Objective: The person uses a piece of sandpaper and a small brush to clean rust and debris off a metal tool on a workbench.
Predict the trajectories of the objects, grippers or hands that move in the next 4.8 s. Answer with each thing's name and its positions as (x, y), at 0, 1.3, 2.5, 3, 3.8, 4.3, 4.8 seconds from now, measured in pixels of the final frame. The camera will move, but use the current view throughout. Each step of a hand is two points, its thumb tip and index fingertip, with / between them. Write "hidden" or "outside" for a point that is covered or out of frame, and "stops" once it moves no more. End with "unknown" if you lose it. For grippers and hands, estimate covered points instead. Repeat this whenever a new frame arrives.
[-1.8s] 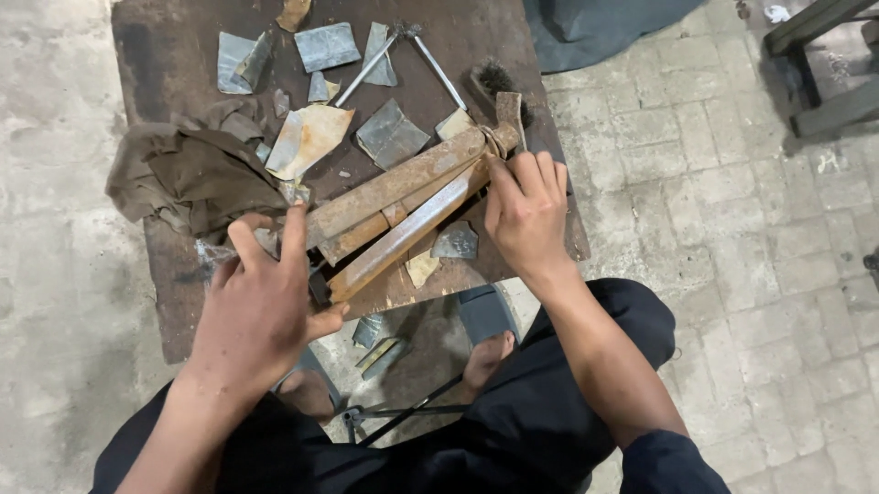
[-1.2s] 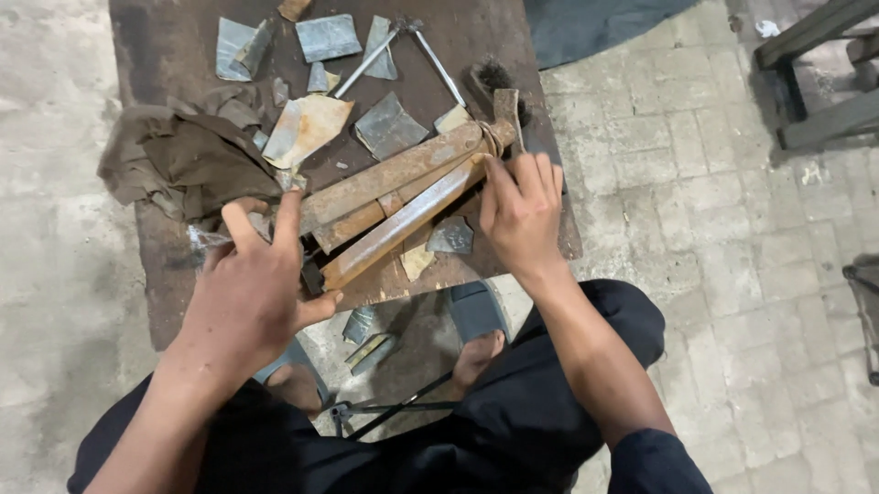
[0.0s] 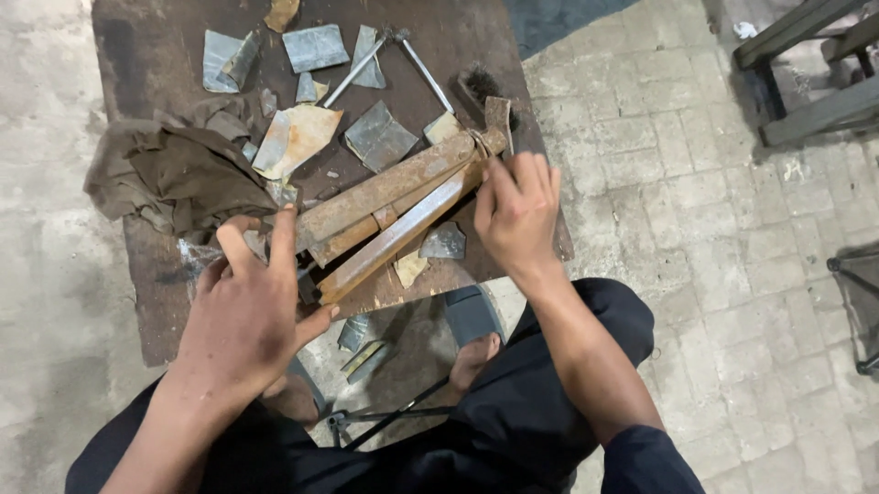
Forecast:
small brown piece of sandpaper: (475, 173) (465, 184) (457, 187) (472, 182) (478, 183) (456, 218) (471, 201)
right hand: (496, 172)/(489, 171) (485, 177)/(479, 171) (478, 178)/(470, 172) (487, 181)/(479, 183) (492, 183)/(488, 177) (448, 223)/(446, 221) (487, 198)/(476, 204)

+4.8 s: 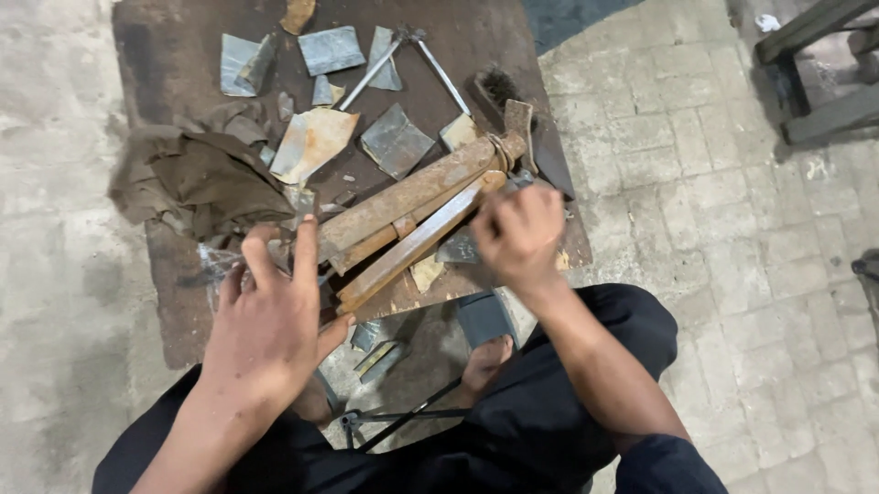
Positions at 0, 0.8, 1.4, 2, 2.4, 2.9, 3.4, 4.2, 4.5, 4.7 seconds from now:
small brown piece of sandpaper: (486, 202) (497, 185) (473, 195) (398, 256) (390, 266) (381, 278) (366, 296) (381, 290) (390, 279) (396, 271)
rusty metal foot pump tool: (415, 217) (412, 215) (412, 215) (406, 218) (393, 219) (397, 228) stops
left hand: (348, 321)/(305, 219) (348, 321)/(305, 217) (348, 316)/(305, 213) (341, 323)/(298, 218) (338, 323)/(290, 231) (331, 331)/(300, 227) (331, 294)/(318, 228) (305, 266)/(301, 223) (311, 272)/(304, 227) (312, 278)/(306, 230)
right hand: (502, 199)/(491, 205) (510, 186)/(501, 192) (472, 194)/(470, 194) (412, 252)/(389, 257) (369, 308)/(348, 292) (383, 285)/(374, 277) (374, 303)/(362, 303) (392, 296)/(370, 293) (387, 294)/(366, 296) (408, 278)/(390, 278)

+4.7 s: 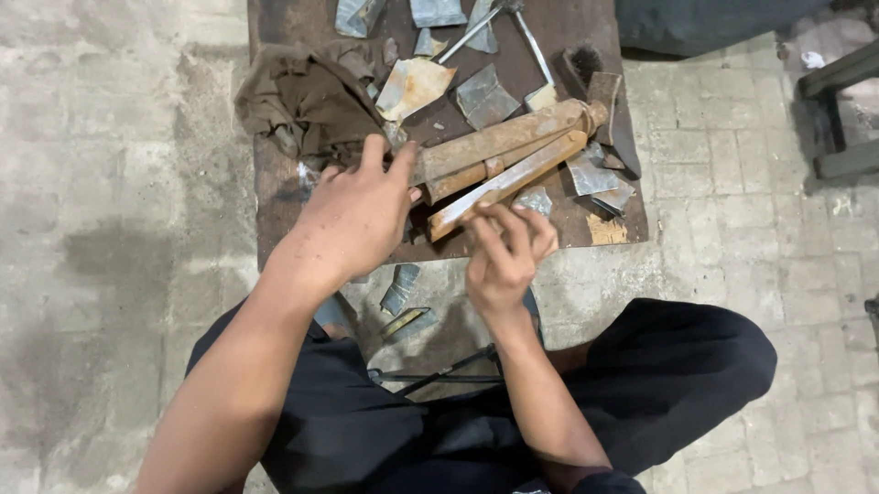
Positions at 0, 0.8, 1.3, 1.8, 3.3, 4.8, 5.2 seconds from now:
small brown piece of sandpaper: (477, 211) (443, 232) (473, 218) (450, 231) (519, 182) (552, 159) (551, 162)
left hand: (416, 195)/(411, 155) (413, 204)/(415, 157) (414, 197)/(413, 159) (416, 214)/(417, 177) (405, 217)/(410, 174) (403, 214)/(407, 178) (399, 204)/(405, 168)
right hand: (487, 218)/(468, 217) (452, 237)/(437, 243) (469, 223)/(456, 226) (459, 235)/(445, 236) (522, 229)/(504, 183) (553, 207)/(551, 152) (545, 209)/(551, 148)

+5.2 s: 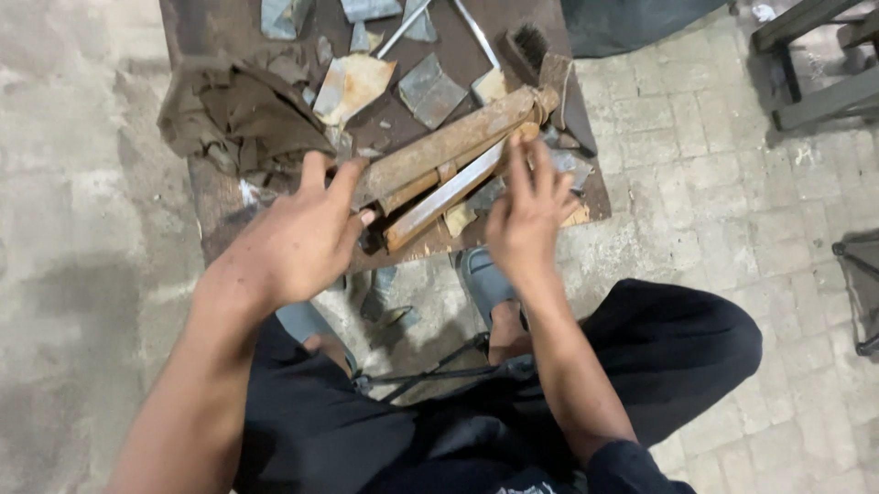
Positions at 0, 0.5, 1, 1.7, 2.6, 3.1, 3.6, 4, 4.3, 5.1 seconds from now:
small brown piece of sandpaper: (511, 151) (517, 154) (516, 131) (521, 140) (514, 141) (502, 194) (500, 192) (571, 163) (583, 111) (549, 121)
left hand: (356, 216)/(360, 177) (354, 217)/(356, 178) (367, 204)/(336, 177) (371, 189)/(337, 201) (376, 192)/(342, 193) (377, 202)/(344, 187) (382, 206)/(351, 179) (381, 207)/(348, 179) (381, 205)/(349, 174) (384, 196)/(351, 170)
right hand: (512, 199)/(509, 137) (536, 184)/(517, 133) (542, 181)/(508, 134) (535, 203)/(497, 151) (545, 167)/(527, 114) (529, 174)/(522, 139) (506, 201)/(506, 186) (561, 170)/(551, 171) (581, 126)/(583, 102) (562, 132)/(543, 123)

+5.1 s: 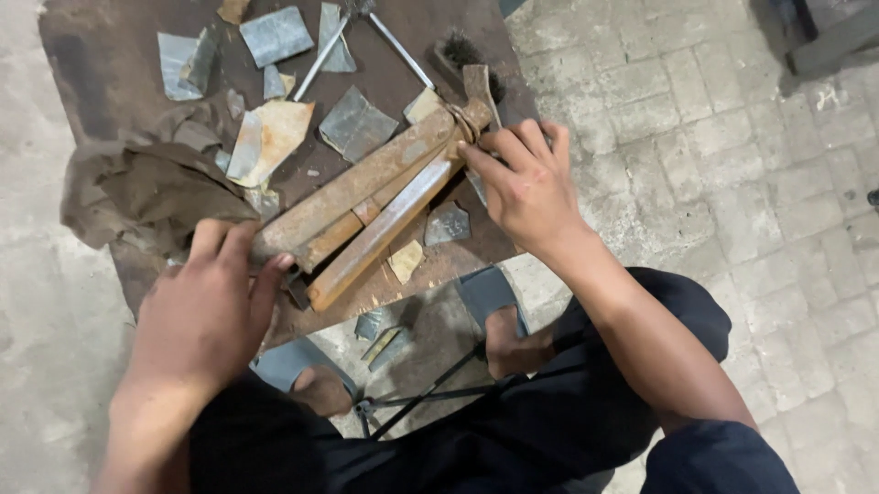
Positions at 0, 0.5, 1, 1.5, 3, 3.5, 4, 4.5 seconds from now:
small brown piece of sandpaper: (459, 148) (464, 141) (447, 163) (467, 148) (470, 151) (478, 147) (474, 159) (507, 156)
left hand: (288, 259)/(257, 230) (287, 259)/(258, 242) (293, 268)/(262, 238) (298, 273)/(266, 249) (306, 276)/(268, 257) stops
right hand: (485, 153)/(462, 146) (482, 140)/(468, 138) (455, 164)/(449, 164) (484, 141)/(473, 143) (473, 150)/(469, 154) (483, 146)/(479, 153) (483, 163)/(480, 169) (515, 150)/(514, 156)

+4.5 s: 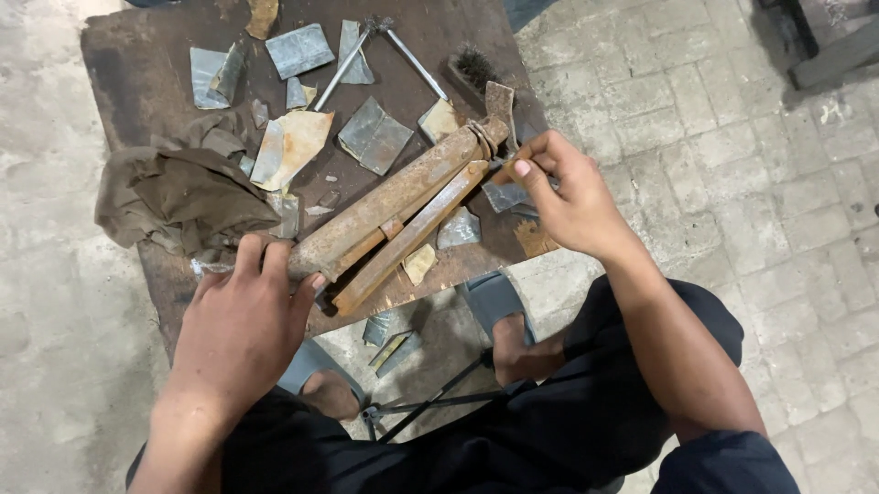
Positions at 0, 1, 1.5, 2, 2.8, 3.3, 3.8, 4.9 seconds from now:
small brown piece of sandpaper: (508, 169) (486, 162) (480, 169) (492, 159) (487, 167) (484, 171) stops
right hand: (516, 164)/(515, 169) (486, 170)/(489, 165) (481, 176)/(486, 172) (489, 168)/(497, 155) (494, 168)/(492, 164) (494, 171)/(489, 167) (486, 186)/(482, 180) (487, 176)/(483, 170)

